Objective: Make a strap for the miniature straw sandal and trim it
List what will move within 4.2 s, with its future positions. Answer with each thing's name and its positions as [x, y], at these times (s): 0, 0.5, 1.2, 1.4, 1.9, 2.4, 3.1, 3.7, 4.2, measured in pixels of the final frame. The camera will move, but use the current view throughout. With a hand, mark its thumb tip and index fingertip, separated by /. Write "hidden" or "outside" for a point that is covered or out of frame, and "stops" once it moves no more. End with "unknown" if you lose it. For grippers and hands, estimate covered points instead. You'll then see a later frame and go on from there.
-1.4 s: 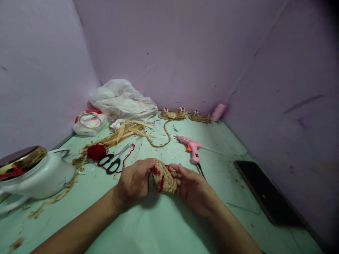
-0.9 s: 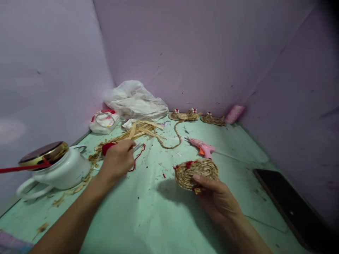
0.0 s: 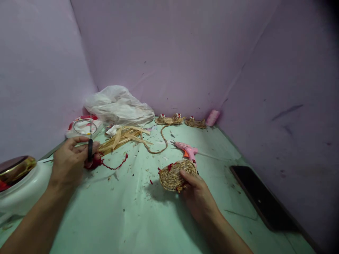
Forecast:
miniature woven straw sandal: [177, 176] [179, 176] [167, 176] [157, 187] [159, 192] [169, 172] [174, 183] [185, 176] [179, 181]
black-handled scissors: [91, 143] [61, 94] [142, 162] [140, 160] [149, 161] [151, 171] [156, 178] [161, 187] [159, 186]
left hand: [101, 144]/[90, 140] [80, 104]/[84, 101] [153, 167]/[146, 159] [151, 166]/[146, 156] [160, 163]/[154, 156] [164, 182]/[156, 168] [166, 190]/[161, 176] [154, 200]/[159, 184] [154, 200]/[160, 176]
right hand: [180, 169]/[178, 167] [180, 171]/[177, 168] [172, 183]/[172, 168] [167, 190]/[163, 178] [162, 189]/[164, 172] [173, 177]/[180, 166] [174, 179]/[173, 170] [184, 168]/[187, 164] [175, 176]/[181, 170]

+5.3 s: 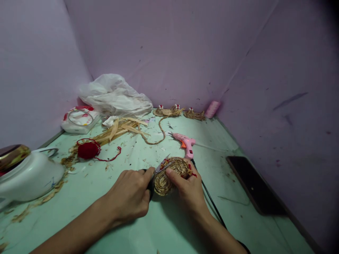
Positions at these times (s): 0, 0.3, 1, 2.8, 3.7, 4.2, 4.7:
miniature woven straw sandal: [171, 175] [171, 175] [176, 173] [170, 165] [177, 166] [178, 169] [178, 170]
black-handled scissors: [155, 176] [154, 175] [140, 161] [148, 172] [161, 186] stops
left hand: [144, 191]/[155, 178] [147, 188]/[154, 171] [143, 172]/[146, 163] [157, 171]/[155, 172] [156, 202]/[168, 183] [154, 203]/[174, 187] [151, 204]/[172, 176]
right hand: [169, 169]/[174, 164] [167, 170]/[173, 164] [175, 164]/[173, 159] unknown

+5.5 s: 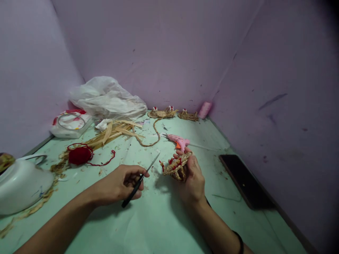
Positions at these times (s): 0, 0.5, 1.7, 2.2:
miniature woven straw sandal: [176, 166] [172, 168] stops
black-handled scissors: [141, 180] [153, 192] [152, 193] [147, 189]
left hand: [144, 195]/[147, 182] [147, 204]/[156, 200] [142, 208]/[164, 181] [135, 201]/[148, 196]
right hand: [192, 154]/[184, 152] [184, 160]/[180, 151] [182, 165]/[178, 155] [184, 161]/[181, 151]

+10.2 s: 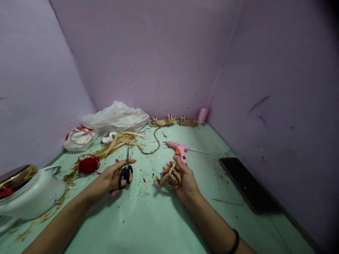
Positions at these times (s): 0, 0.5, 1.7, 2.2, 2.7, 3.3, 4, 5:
miniature woven straw sandal: [170, 177] [174, 167] [156, 169] [160, 180] [151, 161] [152, 163] [159, 165] [161, 166]
black-handled scissors: [127, 167] [139, 171] [132, 169] [136, 172] [129, 171] [130, 171] [142, 173] [148, 185]
left hand: [128, 180]/[134, 163] [149, 167]/[146, 171] [141, 171]/[136, 168] [142, 177]/[139, 170] [138, 174]/[133, 169] [141, 172]/[134, 169] [153, 180]/[147, 174] [141, 193]/[151, 175]
right hand: [176, 156]/[175, 161] [188, 153]/[178, 152] [162, 171]/[165, 153] [166, 167]/[162, 163] [159, 174]/[163, 164] [153, 178]/[158, 172] [156, 176]/[160, 167] [165, 170]/[165, 168]

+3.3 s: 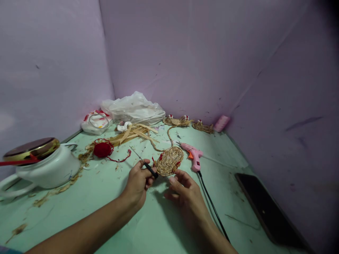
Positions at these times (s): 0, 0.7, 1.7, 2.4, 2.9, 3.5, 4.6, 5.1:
miniature woven straw sandal: [169, 162] [177, 165] [178, 167] [180, 166] [175, 168] [175, 170] [181, 163] [176, 164]
black-handled scissors: [145, 164] [158, 170] [161, 182] [160, 184] [159, 185] [157, 186] [140, 152] [158, 166]
left hand: [157, 168]/[148, 163] [169, 179]/[161, 171] [153, 189]/[165, 173] [150, 191]/[167, 184] [149, 194]/[161, 185] [145, 194]/[156, 190] [145, 157]/[146, 150] [165, 178]/[162, 166]
right hand: [171, 177]/[173, 172] [173, 176]/[176, 167] [182, 171]/[181, 169] [180, 173]/[184, 170] [176, 183]/[180, 168] [176, 186]/[179, 170] [181, 176]/[184, 166] [172, 178]/[179, 166]

